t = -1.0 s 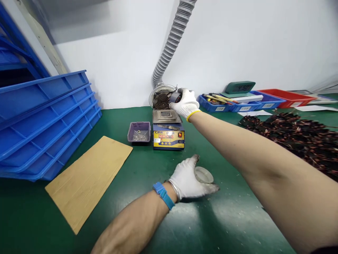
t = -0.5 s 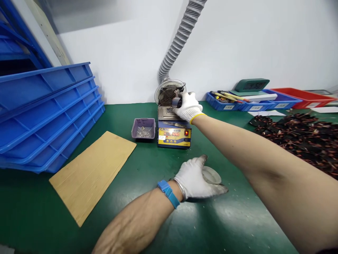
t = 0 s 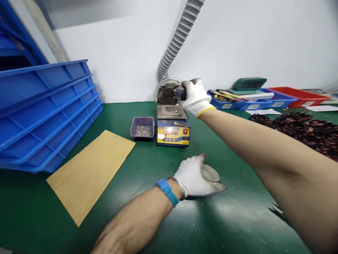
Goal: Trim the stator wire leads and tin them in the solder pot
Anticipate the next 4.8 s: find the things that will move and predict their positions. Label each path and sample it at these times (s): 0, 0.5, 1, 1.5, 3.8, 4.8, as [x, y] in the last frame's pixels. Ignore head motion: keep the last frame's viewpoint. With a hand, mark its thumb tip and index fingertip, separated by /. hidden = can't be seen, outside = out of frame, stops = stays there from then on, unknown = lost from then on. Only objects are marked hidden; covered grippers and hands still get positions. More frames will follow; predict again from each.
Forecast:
copper-wound stator: [181, 93] [176, 99] [190, 89] [239, 192] hidden hidden
left hand: [224, 189]/[205, 155] [224, 188]/[205, 155] [224, 189]/[205, 154] [303, 228]/[256, 190] unknown
right hand: [179, 103]/[181, 85] [174, 104]/[170, 98] [185, 100]/[193, 78] [225, 193]/[251, 170] outside outside/[267, 249]

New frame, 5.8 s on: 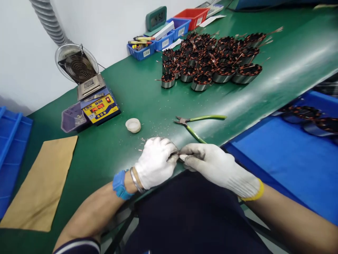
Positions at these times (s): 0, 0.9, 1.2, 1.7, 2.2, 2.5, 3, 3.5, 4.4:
copper-wound stator: [170, 157] [172, 157] [172, 158] [171, 158] [170, 159] [169, 158] [168, 171] [164, 195] [161, 166]
left hand: [175, 155]/[176, 157] [176, 157]/[175, 158] [177, 158]/[176, 160] [176, 158]/[175, 160] [172, 161]/[176, 156] [173, 160]/[177, 145] [179, 181]/[167, 173] [184, 191]/[175, 192] [176, 176]/[165, 174]
right hand: [181, 158]/[177, 158] [181, 151]/[186, 158] [178, 159]/[185, 167] [183, 147]/[186, 167] [186, 160]/[183, 159] [178, 158]/[186, 167] [193, 181]/[184, 167] [193, 174]/[187, 177] [206, 134]/[206, 143]

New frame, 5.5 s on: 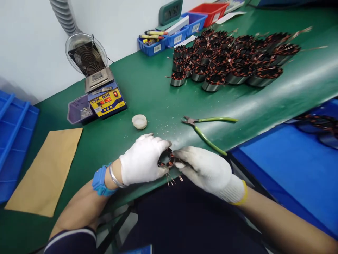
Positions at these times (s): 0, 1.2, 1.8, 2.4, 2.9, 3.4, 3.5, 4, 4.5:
left hand: [165, 165]/[169, 151] [172, 150]/[173, 153] [172, 150]/[173, 155] stops
right hand: [180, 161]/[173, 157] [189, 153]/[185, 148] [185, 154]/[178, 149] [181, 151]/[182, 158] [181, 151]/[183, 160] [182, 150]/[183, 161] [183, 152]/[182, 157] [184, 153]/[181, 153] [181, 150]/[188, 155]

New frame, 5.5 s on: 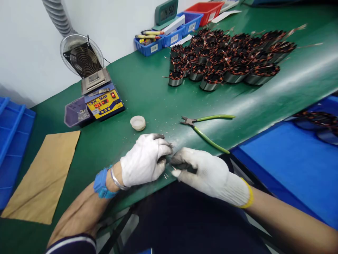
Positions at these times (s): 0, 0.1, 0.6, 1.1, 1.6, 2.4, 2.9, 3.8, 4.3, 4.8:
left hand: [163, 157]/[171, 158] [166, 160]/[172, 161] [170, 152]/[170, 155] stops
right hand: [176, 168]/[172, 163] [179, 160]/[175, 163] [181, 153]/[178, 150] [180, 154]/[180, 156] [181, 151]/[175, 145] [184, 158]/[183, 157] [183, 164]/[180, 161] [177, 152]/[177, 158] [177, 152]/[175, 158] [178, 151]/[179, 158]

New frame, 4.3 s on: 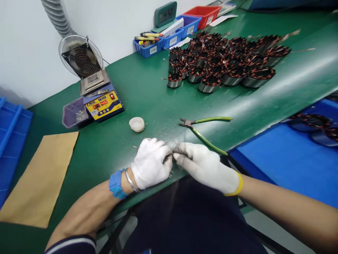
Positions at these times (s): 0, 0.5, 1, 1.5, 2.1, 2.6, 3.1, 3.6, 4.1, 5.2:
left hand: [169, 154]/[168, 158] [169, 155]/[168, 159] [169, 155]/[168, 158] [170, 155]/[168, 159] [170, 152]/[170, 153] [172, 160]/[175, 144] [169, 151]/[173, 150] [171, 150]/[171, 152] stops

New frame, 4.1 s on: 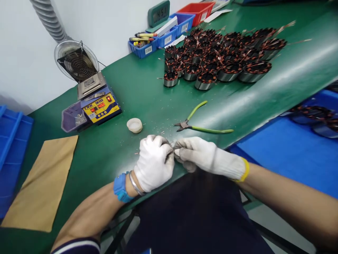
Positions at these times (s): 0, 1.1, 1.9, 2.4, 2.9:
green-handled cutting pliers: [199, 121] [199, 121] [199, 121] [199, 121] [195, 131]
left hand: [170, 152]/[170, 153] [170, 152]/[170, 154] [170, 152]/[170, 154] [169, 153]/[169, 155] [163, 152]/[162, 154]
right hand: [175, 151]/[176, 158] [181, 153]/[175, 152] [177, 152]/[179, 158] [184, 145]/[186, 150] [197, 148]/[193, 126]

